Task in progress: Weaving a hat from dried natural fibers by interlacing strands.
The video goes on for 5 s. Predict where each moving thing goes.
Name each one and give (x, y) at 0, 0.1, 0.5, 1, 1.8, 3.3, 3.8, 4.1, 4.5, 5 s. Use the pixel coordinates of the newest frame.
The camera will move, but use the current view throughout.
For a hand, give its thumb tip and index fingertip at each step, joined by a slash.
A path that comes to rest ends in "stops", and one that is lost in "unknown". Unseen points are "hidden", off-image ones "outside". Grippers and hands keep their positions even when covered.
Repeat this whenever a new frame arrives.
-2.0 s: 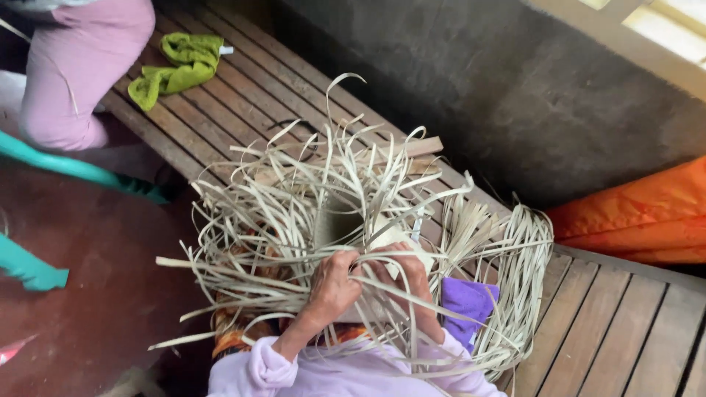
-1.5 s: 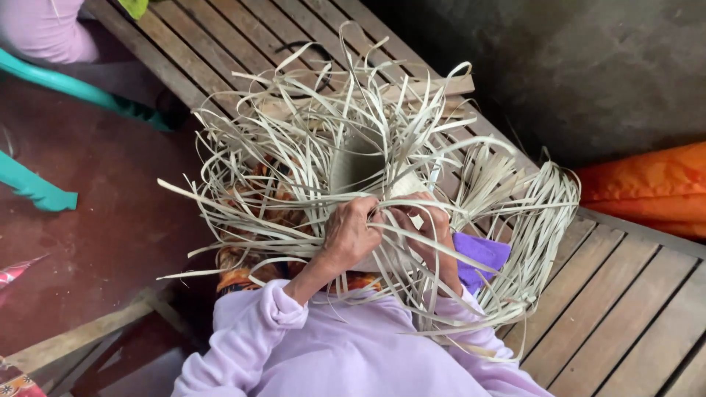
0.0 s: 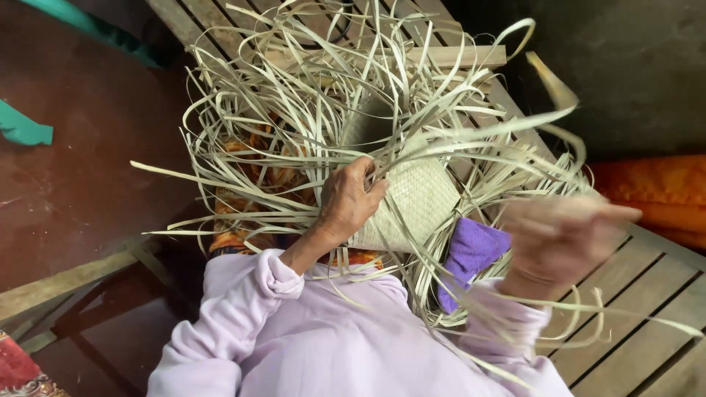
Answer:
partly woven straw hat with loose strands: (392, 165) (391, 163) (391, 161) (386, 158) (390, 160) (394, 166) (393, 165) (390, 161) (381, 159) (377, 159)
left hand: (385, 180)/(374, 182) (386, 183)/(380, 177) (381, 186)/(379, 171) (384, 187)/(374, 167) (402, 191)/(385, 163) (416, 177)/(389, 153) (413, 163)/(387, 156) (402, 163)/(376, 157) (379, 166)/(374, 169) (373, 189)/(380, 180)
right hand: (610, 216)/(566, 249) (445, 198)/(430, 200) (390, 188)/(393, 180) (390, 191)/(398, 180) (392, 202)/(405, 202) (603, 306)/(564, 285) (420, 158)/(403, 140) (443, 136)/(422, 146) (375, 178)/(374, 173) (379, 174)/(377, 151)

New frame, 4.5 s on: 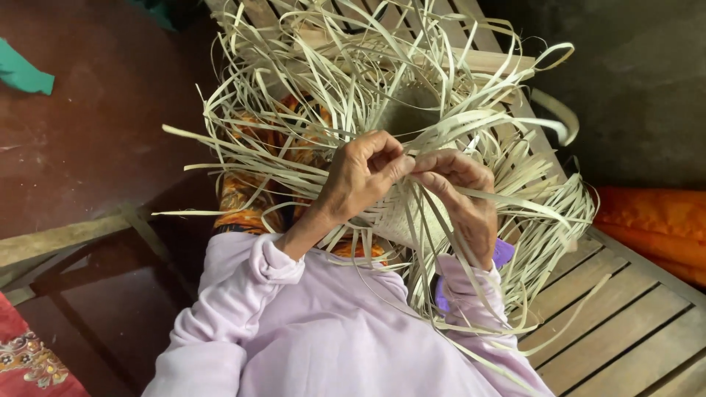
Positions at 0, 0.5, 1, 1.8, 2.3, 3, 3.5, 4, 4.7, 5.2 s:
left hand: (412, 159)/(406, 162) (401, 182)/(410, 173) (405, 196)/(403, 183) (390, 177)/(394, 180) (377, 163)/(376, 162) (356, 175)/(362, 169) (242, 128)/(191, 103) (392, 169)/(389, 183) (403, 196)/(392, 194) (398, 193)/(385, 194)
right hand: (412, 170)/(411, 164) (418, 166)/(414, 143) (426, 186)/(413, 186) (404, 181)/(407, 166) (377, 190)/(385, 180) (370, 194)/(377, 191) (419, 194)/(421, 194) (413, 187)/(417, 186) (397, 152)/(408, 157) (414, 164)/(426, 178)

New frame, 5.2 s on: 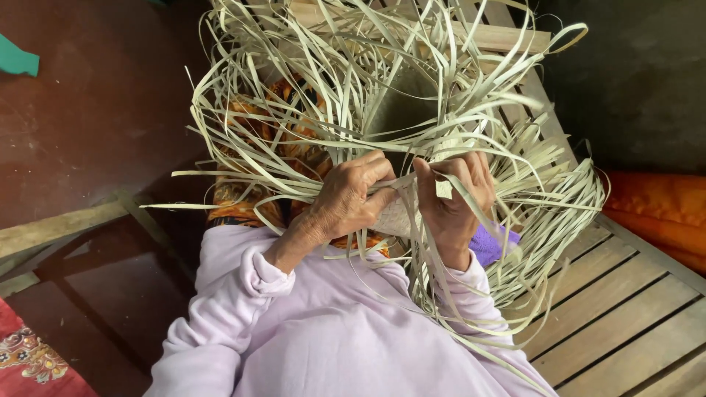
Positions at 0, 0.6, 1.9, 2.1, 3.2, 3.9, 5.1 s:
left hand: (400, 186)/(386, 188) (397, 182)/(387, 189) (386, 168)/(378, 181) (382, 170)/(377, 182) (384, 157)/(379, 175) (385, 156)/(379, 176) (396, 163)/(392, 170)
right hand: (418, 156)/(430, 171) (418, 173)/(414, 179) (419, 148)/(427, 157) (436, 137)/(436, 151) (424, 159)/(427, 157) (432, 152)/(437, 157) (396, 149)/(399, 150)

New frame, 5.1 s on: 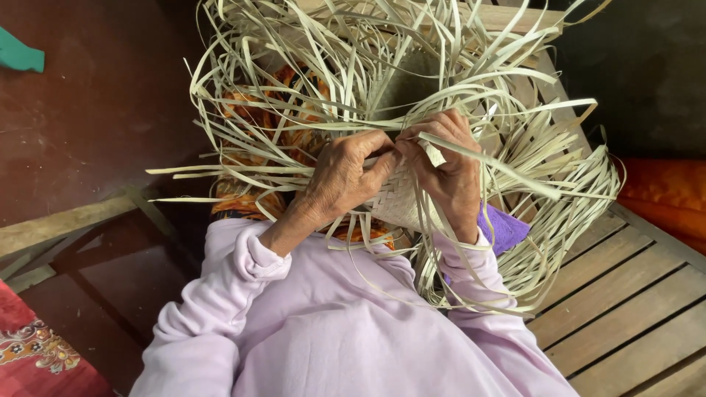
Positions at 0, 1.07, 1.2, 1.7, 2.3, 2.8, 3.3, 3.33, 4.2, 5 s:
right hand: (397, 137)/(400, 137) (403, 131)/(406, 133) (407, 132)/(409, 134) (410, 140)/(412, 136) (401, 142)/(404, 137) (395, 142)/(406, 145) (395, 129)/(402, 130) (395, 128)/(403, 129) (396, 174)/(397, 175) (410, 190)/(409, 188)

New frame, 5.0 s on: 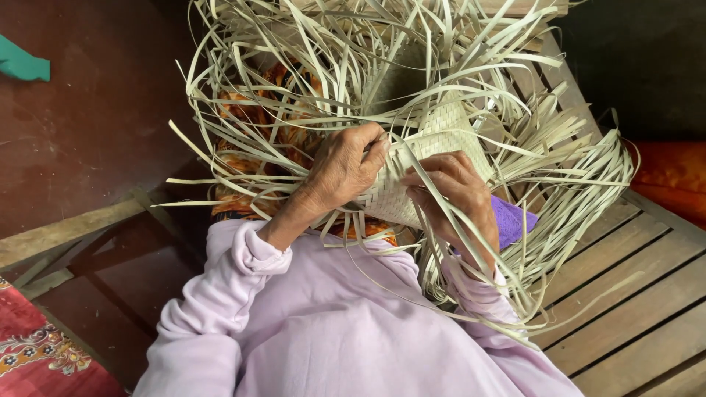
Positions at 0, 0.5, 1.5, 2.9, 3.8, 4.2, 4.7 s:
left hand: (383, 140)/(381, 153) (387, 143)/(382, 155) (397, 159)/(386, 168) (392, 144)/(394, 155) (419, 145)/(418, 154) (393, 148)/(401, 163) (404, 145)/(397, 154)
right hand: (404, 187)/(403, 184) (404, 180)/(414, 159) (402, 152)/(405, 151) (412, 129)/(408, 126) (403, 123)/(411, 128) (411, 163)/(415, 162) (427, 174)/(429, 169)

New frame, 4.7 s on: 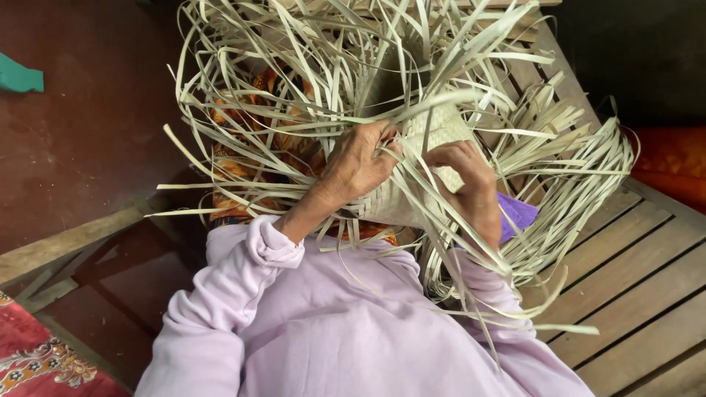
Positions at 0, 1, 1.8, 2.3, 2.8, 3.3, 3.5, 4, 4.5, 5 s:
partly woven straw hat with loose strands: (410, 130) (412, 132) (409, 133) (410, 141) (404, 144) (390, 132) (389, 130) (385, 125) (389, 124) (393, 125)
left hand: (399, 144)/(392, 153) (395, 154)/(392, 160) (395, 160)/(398, 161) (396, 169)/(398, 162) (395, 173)/(396, 167) (400, 175)/(396, 171) (398, 177)/(387, 178) (386, 154)/(386, 162) (386, 150)/(392, 150) (393, 139)/(391, 146)
right hand: (422, 172)/(424, 168) (499, 226)/(482, 228) (405, 194)/(414, 186) (399, 194)/(406, 197) (405, 201)/(402, 208) (405, 152)/(403, 156) (420, 150)/(413, 151) (440, 138)/(424, 138) (401, 150)/(404, 132) (400, 170)/(411, 167)

